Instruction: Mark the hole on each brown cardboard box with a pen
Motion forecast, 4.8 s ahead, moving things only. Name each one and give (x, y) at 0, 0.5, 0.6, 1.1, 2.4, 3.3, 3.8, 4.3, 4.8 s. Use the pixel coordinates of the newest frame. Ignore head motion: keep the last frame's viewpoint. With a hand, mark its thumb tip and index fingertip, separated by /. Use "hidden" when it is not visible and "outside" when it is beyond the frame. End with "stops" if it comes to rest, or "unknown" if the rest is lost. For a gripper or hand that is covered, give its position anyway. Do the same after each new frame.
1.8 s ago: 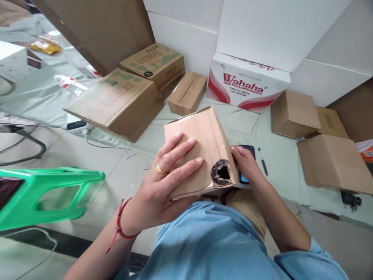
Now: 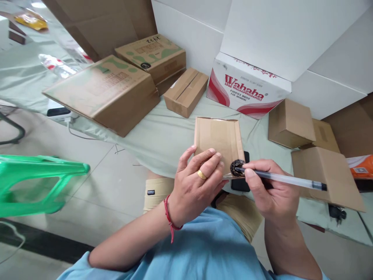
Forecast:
small brown cardboard box with a corner hole: (218, 148) (218, 148) (218, 148) (219, 147) (216, 149) (216, 149) (213, 145) (214, 141) (226, 146)
black pen with a clear barrel: (283, 178) (278, 179) (278, 179) (306, 178) (263, 206) (313, 173) (280, 180) (290, 185) (290, 185)
black smartphone: (241, 173) (241, 173) (241, 173) (241, 173) (241, 173) (241, 173) (241, 173) (253, 172) (252, 174)
left hand: (225, 175)/(226, 168) (223, 175)/(225, 170) (223, 175)/(225, 170) (223, 174)/(227, 169) (222, 171)/(228, 172) (221, 171)/(226, 173) (220, 172)/(223, 165) (209, 178)/(235, 155) (207, 154)/(245, 138)
right hand: (244, 169)/(241, 168) (246, 172)/(243, 177) (246, 173)/(243, 179) (267, 167)/(262, 169) (249, 177)/(246, 178) (296, 161)/(294, 163) (274, 175)/(279, 182) (232, 178)/(246, 172) (234, 177)/(245, 174)

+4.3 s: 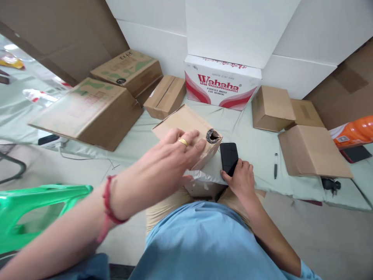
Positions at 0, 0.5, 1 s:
small brown cardboard box with a corner hole: (188, 137) (204, 141) (223, 112)
black smartphone: (229, 159) (229, 161) (249, 155)
left hand: (191, 173)/(208, 146) (188, 151)/(219, 130) (218, 127)/(231, 99)
right hand: (224, 171)/(237, 162) (226, 170)/(236, 164) (239, 164)/(255, 155)

